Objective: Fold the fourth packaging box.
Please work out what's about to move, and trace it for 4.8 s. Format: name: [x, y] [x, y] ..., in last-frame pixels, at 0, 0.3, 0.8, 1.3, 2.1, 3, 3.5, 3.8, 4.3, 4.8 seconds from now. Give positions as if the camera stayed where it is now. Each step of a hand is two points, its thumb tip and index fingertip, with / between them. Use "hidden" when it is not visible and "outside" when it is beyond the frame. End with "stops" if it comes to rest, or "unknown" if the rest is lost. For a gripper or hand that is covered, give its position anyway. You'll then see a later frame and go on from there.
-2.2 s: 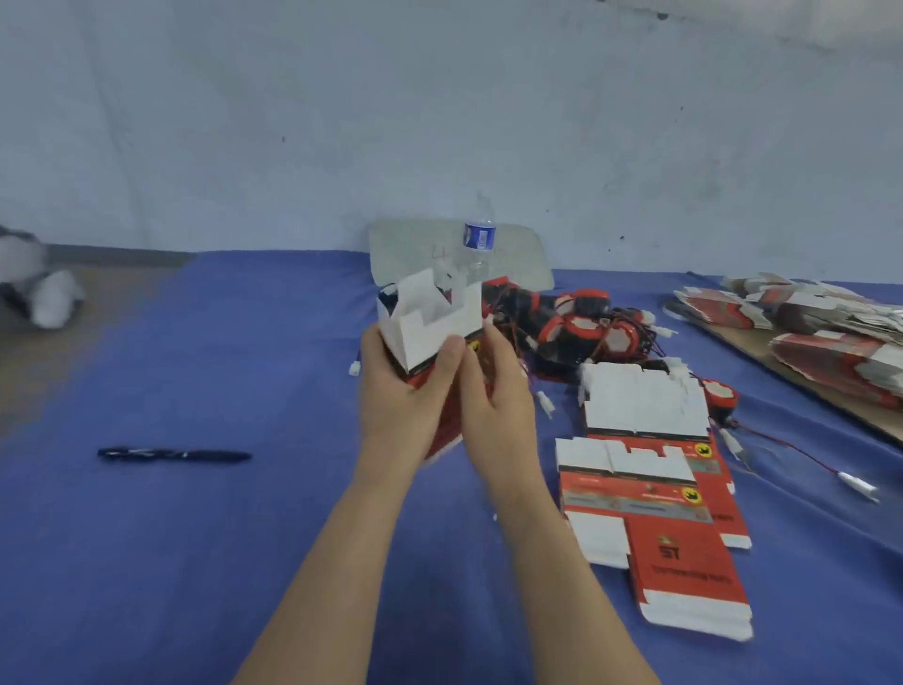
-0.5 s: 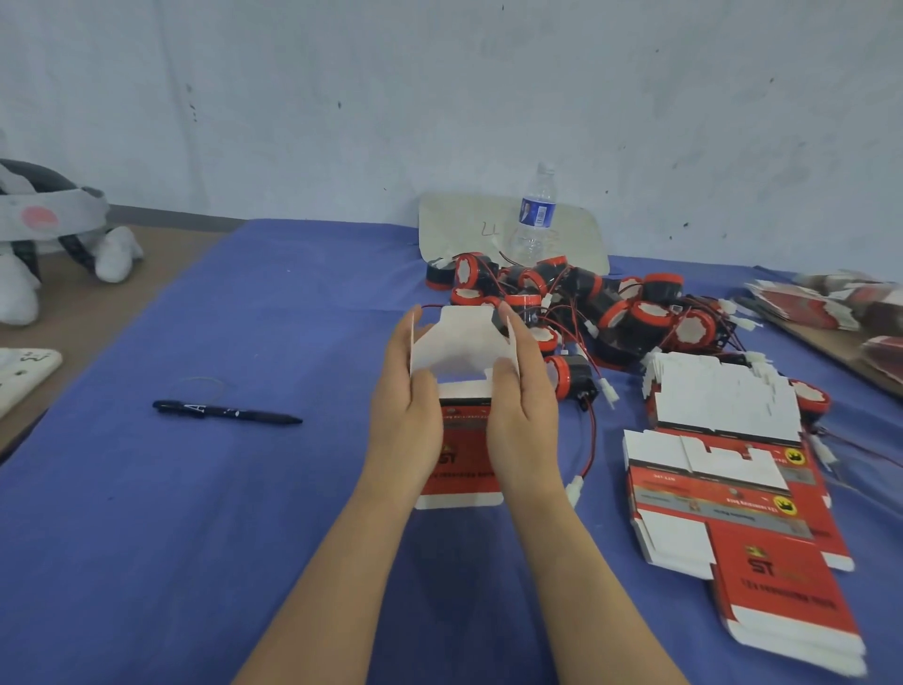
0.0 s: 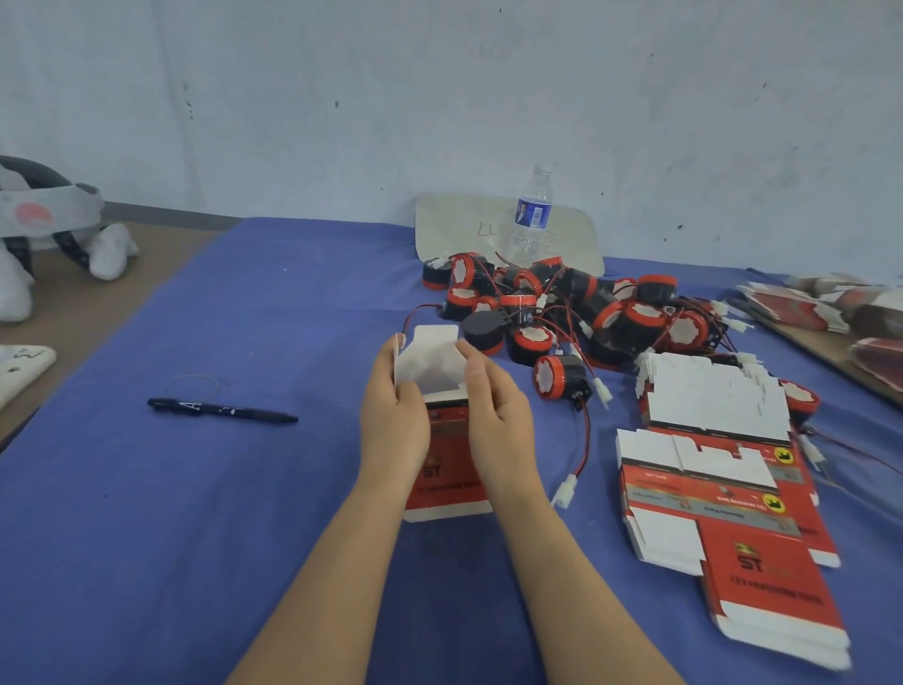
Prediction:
red and white packaging box: [443, 417] [454, 421] [463, 421] [463, 420] [462, 422] [456, 436] [484, 380] [471, 358] [488, 360] [493, 369]
left hand: [398, 375]/[399, 325] [416, 377]/[420, 354] [441, 353]/[438, 340] [442, 359]/[459, 356] [432, 355]/[460, 369] [434, 381]/[441, 368] [462, 359]/[434, 367] [470, 363]/[448, 330] [474, 389]/[467, 334] [471, 399]/[477, 343]
right hand: [468, 363]/[449, 342] [476, 380]/[485, 356] [493, 371]/[479, 357] [496, 376]/[501, 333] [494, 379]/[473, 349] [454, 373]/[453, 372] [514, 344]/[525, 328] [482, 356]/[496, 344] [503, 365]/[511, 357] [492, 374]/[508, 349]

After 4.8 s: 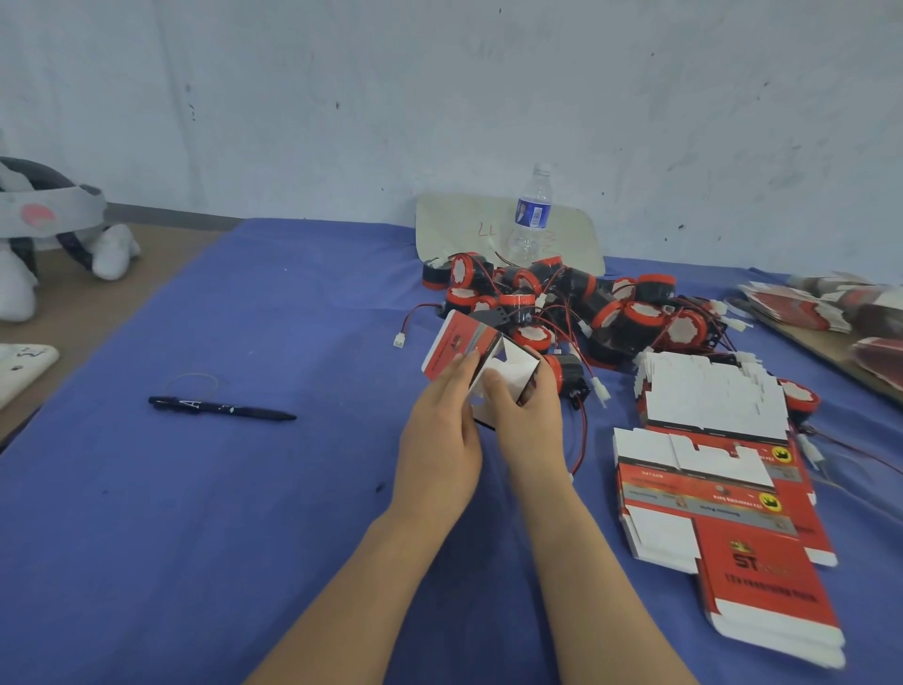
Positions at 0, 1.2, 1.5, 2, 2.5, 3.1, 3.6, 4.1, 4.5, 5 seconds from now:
red and white packaging box: [490, 367] [479, 365] [465, 359] [475, 362] [455, 376] [441, 409] [443, 428] [449, 431] [450, 429] [460, 367]
left hand: [467, 397]/[474, 342] [460, 389]/[456, 333] [490, 393]/[427, 333] [450, 357]/[465, 337] [446, 366]/[418, 352] [396, 393]/[396, 418] [415, 344]/[407, 404] [420, 361]/[423, 363] [427, 350]/[397, 333] [427, 335]/[464, 340]
right hand: [489, 373]/[506, 348] [494, 361]/[498, 348] [489, 351]/[503, 333] [462, 366]/[443, 362] [426, 424]/[401, 402] [479, 408]/[489, 363] [480, 348]/[478, 360] [474, 372]/[470, 364] [482, 373]/[462, 344] [530, 363]/[525, 316]

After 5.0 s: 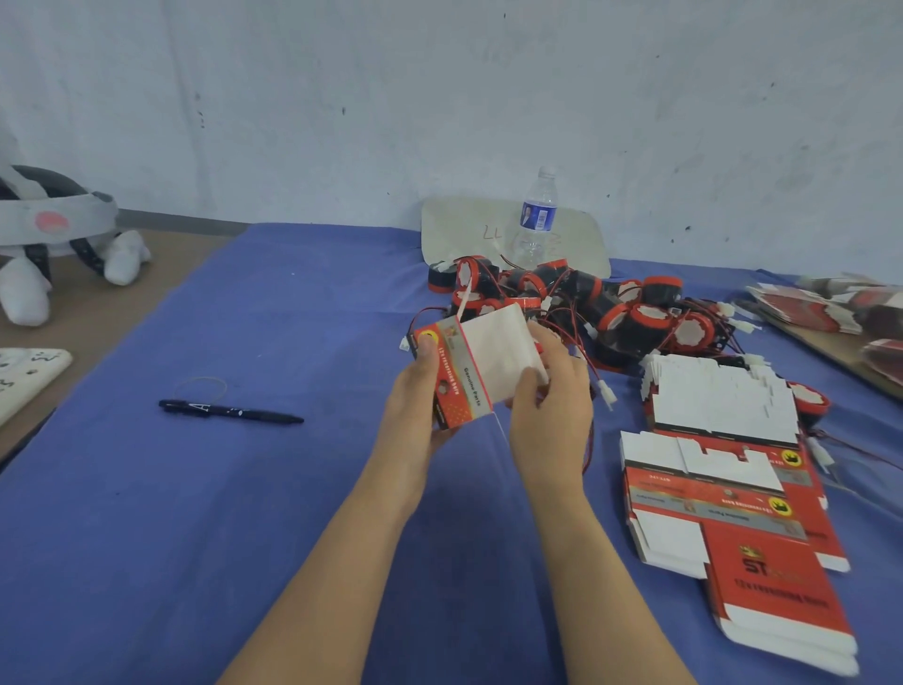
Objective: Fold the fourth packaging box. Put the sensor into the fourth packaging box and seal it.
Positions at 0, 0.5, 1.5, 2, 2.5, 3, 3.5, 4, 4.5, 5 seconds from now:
red and white packaging box: [466, 370] [448, 377] [441, 386] [469, 432] [470, 435] [468, 429] [475, 429] stops
red and black wired sensor: [566, 378] [566, 378] [553, 359] [460, 401] [464, 403] [456, 418] [460, 414] stops
left hand: [433, 339]/[470, 344] [417, 340]/[471, 341] [471, 408]/[430, 375] [482, 444]/[454, 419] [480, 389]/[475, 399] [443, 408]/[438, 399] [462, 403]/[444, 398] [473, 403]/[449, 400] [474, 404]/[447, 402] [474, 403]/[408, 358]
right hand: [536, 366]/[531, 319] [464, 394]/[451, 378] [542, 354]/[576, 373] [475, 388]/[475, 407] [489, 380]/[473, 393] [503, 353]/[497, 347] [508, 353]/[483, 361] [493, 384]/[473, 351] [506, 354]/[513, 339] [523, 371]/[526, 361]

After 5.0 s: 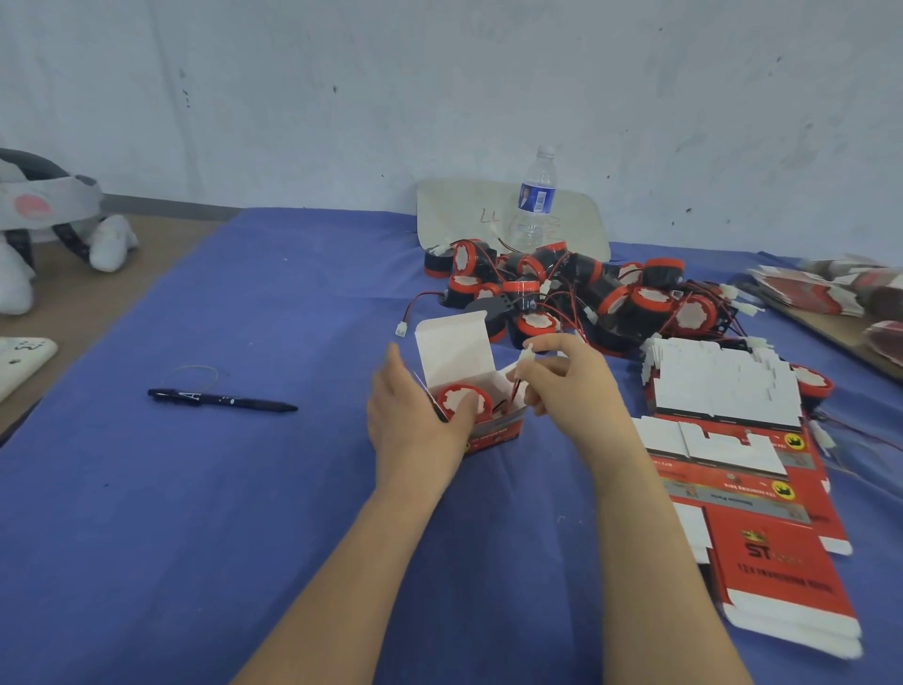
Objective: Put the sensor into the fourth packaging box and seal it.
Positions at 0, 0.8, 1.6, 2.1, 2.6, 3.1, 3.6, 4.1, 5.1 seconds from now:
red and white packaging box: [480, 417] [462, 371] [451, 369] [455, 372] [450, 364] [459, 368] stops
red and black wired sensor: [464, 403] hidden [436, 378] [441, 376] [445, 376] [449, 376] hidden hidden hidden
left hand: [472, 389]/[404, 344] [429, 426]/[468, 400] [473, 398]/[467, 382] [471, 394]/[464, 378] [469, 394]/[469, 381] [475, 390]/[468, 391] [479, 395]/[484, 369] [480, 401]/[480, 371] [491, 406]/[500, 381]
right hand: [522, 356]/[525, 346] [561, 339]/[559, 367] [499, 331]/[475, 331] [490, 353]/[474, 331] [473, 369]/[473, 351] [501, 340]/[504, 320] [486, 357]/[492, 357] [509, 355]/[512, 359] [506, 376]/[502, 390]

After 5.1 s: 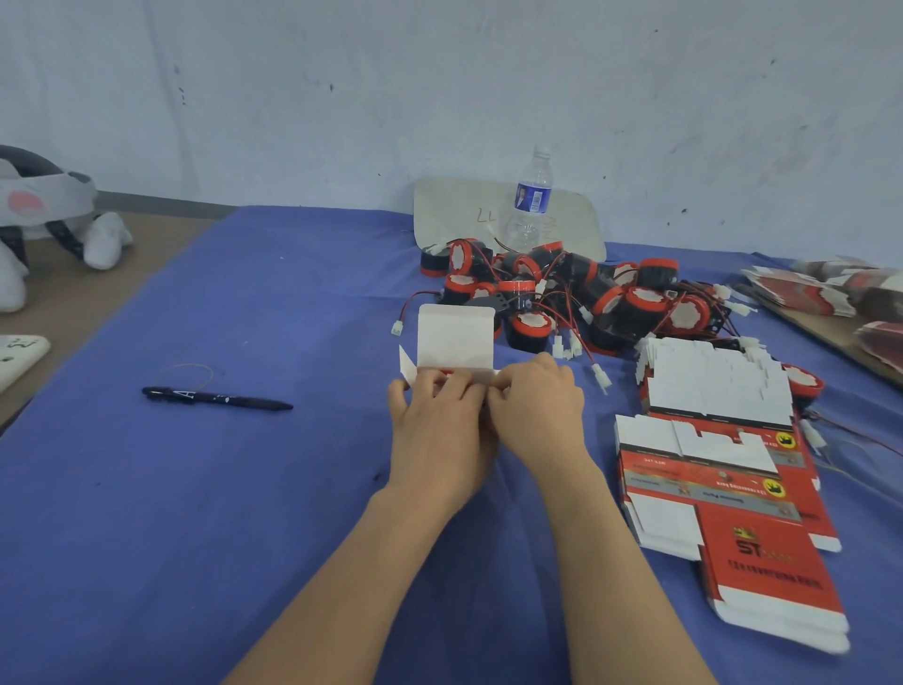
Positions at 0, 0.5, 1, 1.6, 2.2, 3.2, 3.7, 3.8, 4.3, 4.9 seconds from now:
red and white packaging box: [457, 360] [464, 383] [464, 379] [465, 384] [455, 353] [459, 401] [459, 404] [459, 404] [459, 405] [462, 380]
left hand: [486, 405]/[495, 380] [452, 382]/[431, 336] [446, 389]/[468, 372] [451, 388]/[467, 380] [478, 389]/[480, 389] [418, 385]/[437, 379] [452, 397]/[456, 366] [448, 391]/[457, 364] [437, 380]/[463, 369] [450, 356]/[421, 322]
right hand: [501, 375]/[498, 389] [487, 394]/[490, 430] [482, 378]/[484, 352] [475, 373]/[482, 344] [487, 355]/[470, 370] [471, 391]/[480, 377] [470, 385]/[465, 365] [470, 387]/[463, 364] [481, 377]/[462, 373] [488, 365]/[475, 355]

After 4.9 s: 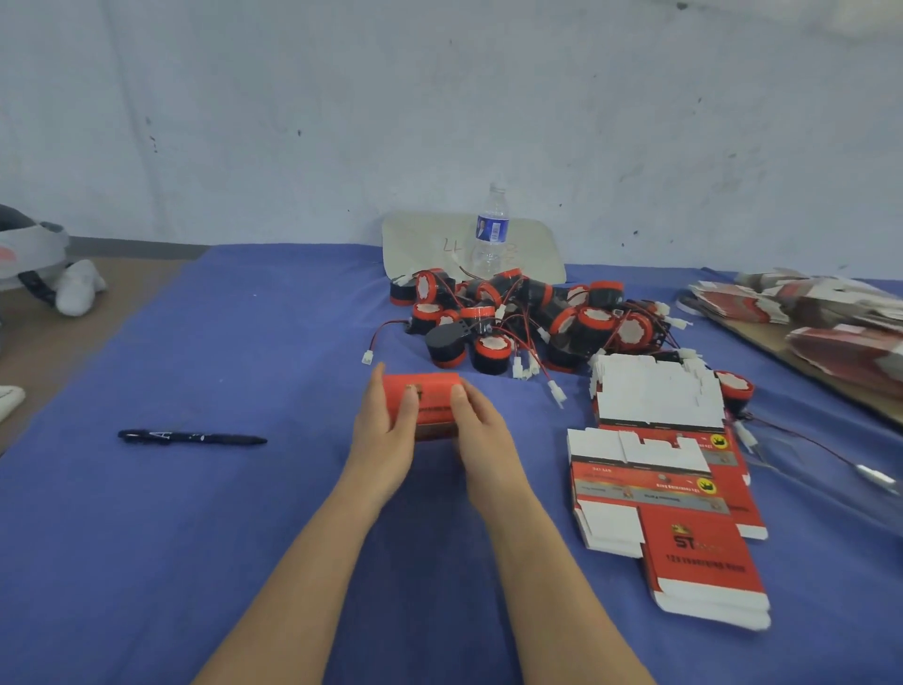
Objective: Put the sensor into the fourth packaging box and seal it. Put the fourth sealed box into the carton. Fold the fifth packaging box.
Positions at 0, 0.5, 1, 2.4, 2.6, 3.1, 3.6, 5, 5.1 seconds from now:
red and white packaging box: [425, 404] outside hidden hidden hidden hidden hidden hidden hidden
red and white packaging box: [656, 501] [656, 501] [656, 501] [535, 338] [411, 340] [384, 396] [411, 402] [415, 420] [413, 422]
left hand: [411, 383]/[385, 353] outside outside [537, 319]/[484, 300] [439, 335]/[417, 322] [346, 343]/[372, 349] [373, 380]/[384, 333] [423, 380]/[411, 404] [422, 380]/[410, 400]
right hand: [447, 388]/[436, 380] outside outside [572, 353]/[598, 299] [420, 345]/[406, 303] [399, 378]/[420, 316] [432, 375]/[422, 325] [434, 361]/[418, 345] [433, 359]/[420, 364]

